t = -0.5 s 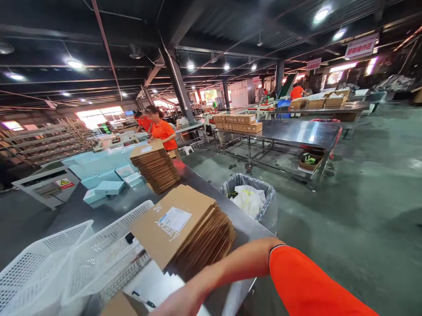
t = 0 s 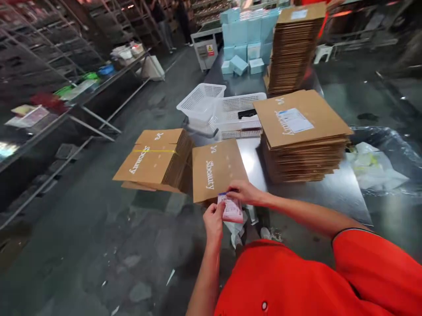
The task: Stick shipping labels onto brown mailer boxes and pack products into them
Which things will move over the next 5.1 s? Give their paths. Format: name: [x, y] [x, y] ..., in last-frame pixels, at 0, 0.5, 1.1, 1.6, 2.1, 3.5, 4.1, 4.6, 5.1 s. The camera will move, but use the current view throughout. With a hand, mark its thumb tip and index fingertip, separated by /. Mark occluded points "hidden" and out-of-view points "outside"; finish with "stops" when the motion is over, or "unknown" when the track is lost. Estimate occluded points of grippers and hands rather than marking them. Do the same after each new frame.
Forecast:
strip of shipping labels: [230, 208] [206, 218] [204, 203] [245, 195] [227, 202] hidden hidden [236, 204] hidden
flat brown Sbeauty box: [219, 169] [219, 169] [225, 163] [304, 115] [304, 115] [304, 115] hidden hidden hidden
flat brown Sbeauty box: hidden hidden hidden [218, 168] [218, 168] [218, 168] [263, 138] [302, 111] [302, 111]
left hand: [224, 201]/[222, 212] [204, 217]/[207, 220] [213, 213]/[213, 215] [250, 207]/[250, 210] [221, 195]/[220, 203] unknown
right hand: [218, 199]/[216, 203] [211, 176]/[210, 166] [258, 160]/[258, 150] [279, 144]/[276, 129] [222, 191]/[225, 193] [250, 158]/[249, 154] unknown

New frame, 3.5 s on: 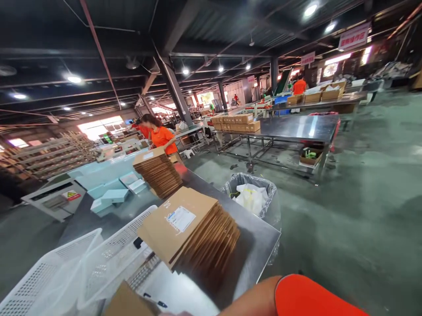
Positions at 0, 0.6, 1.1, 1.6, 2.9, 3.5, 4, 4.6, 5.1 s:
flat brown Sbeauty box: [131, 303] [167, 239] [184, 209] [184, 209] hidden hidden hidden hidden hidden
flat brown mailer box: hidden outside outside outside [150, 217] [182, 211] [182, 211] [182, 211] hidden
flat brown mailer box: hidden hidden hidden hidden outside outside outside outside [166, 214]

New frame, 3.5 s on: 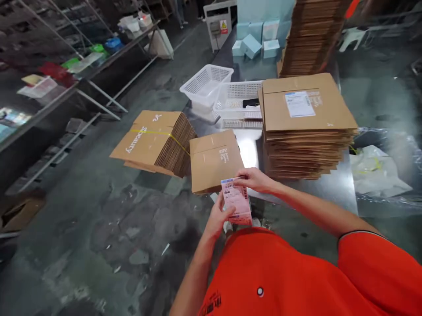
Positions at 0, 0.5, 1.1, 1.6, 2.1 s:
strip of shipping labels: [237, 201] [224, 199] [201, 186] [221, 192] [233, 199]
flat brown mailer box: [216, 160] [216, 160] [216, 158] [298, 88] [312, 98]
left hand: [236, 203]/[232, 191] [227, 207]/[225, 205] [199, 191]/[201, 192] [225, 197]/[225, 201] [229, 194]/[224, 187]
right hand: [230, 182]/[233, 185] [216, 158]/[217, 153] [234, 167]/[235, 162] [336, 101]/[338, 94] [241, 171]/[245, 169]

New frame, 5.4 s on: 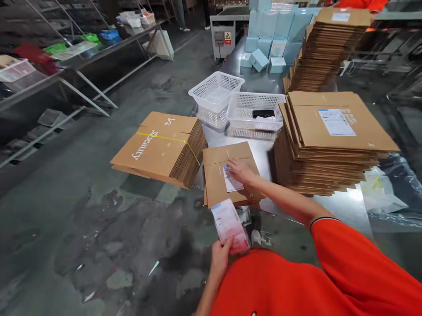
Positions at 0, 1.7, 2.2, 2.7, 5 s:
strip of shipping labels: [229, 226] hidden [246, 167] [225, 188] [266, 225]
flat brown mailer box: [231, 173] [325, 113] [305, 126] [262, 123] [359, 118]
right hand: [228, 174]/[225, 162] [318, 166]/[325, 151] [309, 166]/[306, 151] [262, 124]/[259, 118] [264, 210]/[263, 210]

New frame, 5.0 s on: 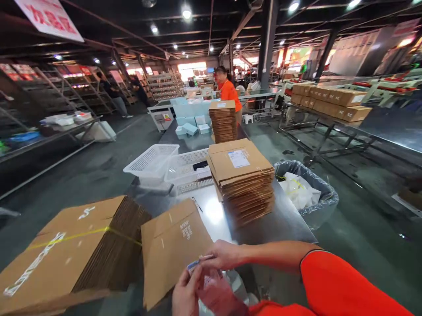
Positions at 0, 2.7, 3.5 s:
strip of shipping labels: [211, 285] [210, 289] [161, 300]
left hand: [202, 265]/[201, 259] [215, 253]/[214, 254] [159, 312]/[158, 311]
right hand: [204, 267]/[204, 268] [203, 273]/[205, 272] [183, 283]/[173, 269]

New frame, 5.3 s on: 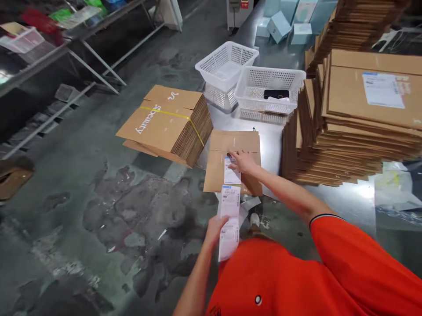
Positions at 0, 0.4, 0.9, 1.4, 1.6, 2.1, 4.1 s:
strip of shipping labels: hidden [210, 192] [227, 180] [265, 198] [269, 204] [250, 214] hidden
flat brown mailer box: [233, 161] [233, 161] [399, 20] [380, 94] [391, 90] [391, 90] hidden
flat brown mailer box: hidden hidden [243, 158] [243, 158] [243, 158] [243, 158] [393, 85]
right hand: [231, 162]/[231, 150] [230, 200]/[225, 181] [376, 113]/[379, 82] [365, 86]/[365, 75] [346, 93]/[346, 80] [246, 185]/[254, 190] [397, 113]/[418, 89]

